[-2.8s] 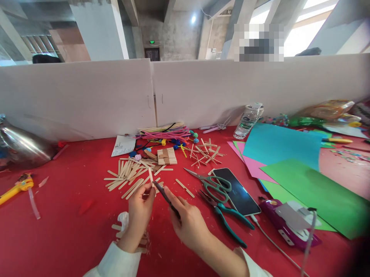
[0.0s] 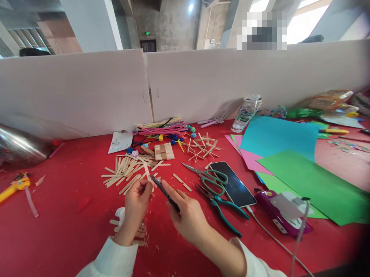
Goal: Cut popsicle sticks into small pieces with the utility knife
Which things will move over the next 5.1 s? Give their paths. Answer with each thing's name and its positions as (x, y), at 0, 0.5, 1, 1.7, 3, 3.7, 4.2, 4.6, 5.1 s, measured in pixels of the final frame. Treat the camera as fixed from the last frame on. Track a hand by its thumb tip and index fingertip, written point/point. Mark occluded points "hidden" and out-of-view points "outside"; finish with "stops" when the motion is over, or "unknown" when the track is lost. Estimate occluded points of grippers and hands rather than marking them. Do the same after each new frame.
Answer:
green and black utility knife: (166, 194) (165, 195) (156, 185) (166, 194) (162, 189) (166, 193) (169, 191) (169, 191) (166, 194)

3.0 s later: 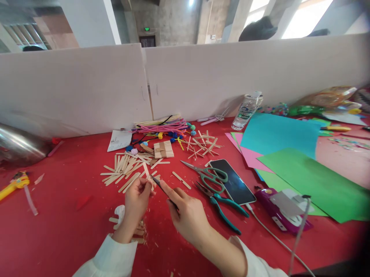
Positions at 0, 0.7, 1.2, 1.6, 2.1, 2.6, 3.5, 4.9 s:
green and black utility knife: (161, 187) (165, 191) (168, 190) (167, 189) (165, 192) (166, 191) (164, 191) (180, 176)
notched wooden popsicle stick: (149, 176) (149, 176) (149, 175) (149, 174) (149, 175) (148, 175) (148, 175) (163, 183)
left hand: (152, 181)/(151, 186) (153, 181)/(152, 187) (154, 181)/(152, 187) (153, 180)/(152, 186) (152, 181)/(151, 187) (152, 180)/(151, 185) (152, 180)/(151, 184) (165, 189)/(163, 189)
right hand: (172, 202)/(161, 182) (173, 201)/(161, 181) (171, 199)/(161, 179) (171, 199)/(161, 179) (171, 202)/(161, 181) (171, 202)/(161, 181) (170, 200)/(159, 181) (171, 185)/(175, 184)

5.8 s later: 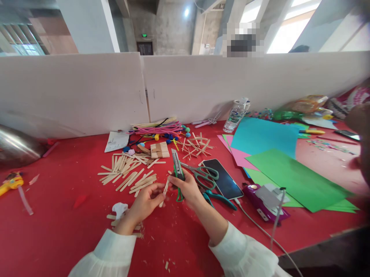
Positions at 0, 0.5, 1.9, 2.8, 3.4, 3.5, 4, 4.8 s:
green and black utility knife: (179, 171) (176, 172) (186, 165) (171, 175) (168, 177) (167, 178) (168, 177) (171, 175)
notched wooden popsicle stick: (165, 190) (166, 187) (171, 185) (163, 182) (162, 183) (161, 183) (161, 183) (165, 184)
left hand: (169, 193)/(168, 188) (167, 194)/(165, 193) (157, 183)/(155, 190) (165, 189)/(166, 189) (164, 189)/(165, 188) (164, 190)/(165, 187) (162, 189)/(164, 185) (164, 191)/(167, 183)
right hand: (169, 176)/(173, 177) (167, 179)/(171, 177) (176, 169)/(181, 169) (165, 184)/(169, 183) (164, 185)/(167, 185) (164, 185)/(167, 185) (165, 184)/(168, 184) (168, 185)/(170, 184)

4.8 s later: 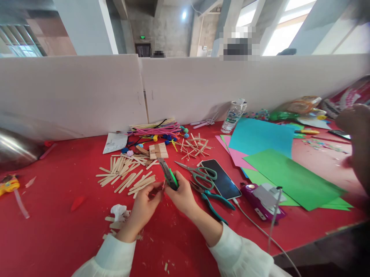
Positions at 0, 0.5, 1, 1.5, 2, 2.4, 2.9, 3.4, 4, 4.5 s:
green and black utility knife: (170, 176) (175, 174) (175, 172) (171, 174) (174, 174) (173, 173) (174, 172) (173, 174) (176, 171) (173, 172)
left hand: (162, 192)/(166, 184) (161, 189)/(164, 186) (165, 190)/(165, 193) (163, 188)/(162, 195) (163, 188)/(164, 192) (163, 190)/(163, 192) (158, 188)/(158, 195) (167, 194)/(168, 196) (167, 194)/(162, 204) (162, 189)/(161, 190)
right hand: (167, 186)/(169, 185) (168, 183)/(170, 180) (165, 179)/(169, 179) (162, 184)/(166, 182) (164, 181)/(168, 179) (163, 181)/(167, 180) (163, 180)/(168, 179) (163, 182)/(168, 182) (165, 181)/(170, 177) (167, 182)/(171, 181)

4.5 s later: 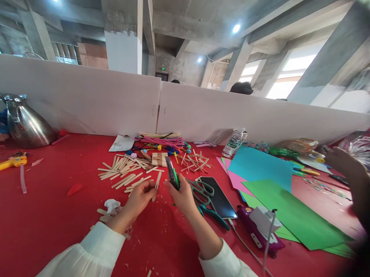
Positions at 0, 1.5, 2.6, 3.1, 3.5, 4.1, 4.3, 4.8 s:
green and black utility knife: (173, 175) (163, 191) (161, 190) (162, 190) (162, 190) (161, 193) (162, 196) (160, 191)
notched wooden popsicle stick: (157, 185) (150, 171) stops
left hand: (160, 188)/(158, 190) (150, 176)/(150, 177) (149, 177)/(149, 178) (152, 175)/(150, 175) stops
right hand: (166, 183)/(170, 183) (164, 199)/(158, 179) (160, 198)/(158, 179) (163, 198)/(158, 180) (162, 199)/(157, 180) (158, 196)/(156, 180) (158, 194)/(156, 180) (159, 197)/(154, 181)

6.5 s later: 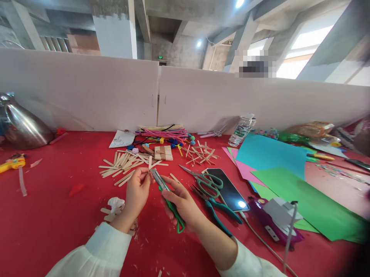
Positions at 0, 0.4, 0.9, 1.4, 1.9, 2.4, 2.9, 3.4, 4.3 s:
green and black utility knife: (166, 194) (178, 183) (172, 172) (169, 169) (171, 170) (171, 175) (178, 170) (183, 166) (170, 182)
notched wooden popsicle stick: (150, 167) (150, 168) (163, 175) (162, 175) (165, 179) (163, 177) (167, 179) (169, 180) (154, 166)
left hand: (153, 173)/(151, 172) (155, 172)/(151, 173) (162, 183)/(165, 179) (159, 183)/(164, 176) (162, 186)/(168, 179) (168, 182)/(168, 181) (169, 181)/(166, 187) (168, 185)/(167, 186) (156, 173)/(152, 173)
right hand: (162, 191)/(159, 177) (171, 183)/(170, 172) (166, 180)/(165, 182) (163, 176)/(166, 182) (167, 181)/(171, 184) (167, 184)/(170, 188) (167, 177)/(171, 183) (172, 174)/(176, 181) (171, 188)/(167, 181)

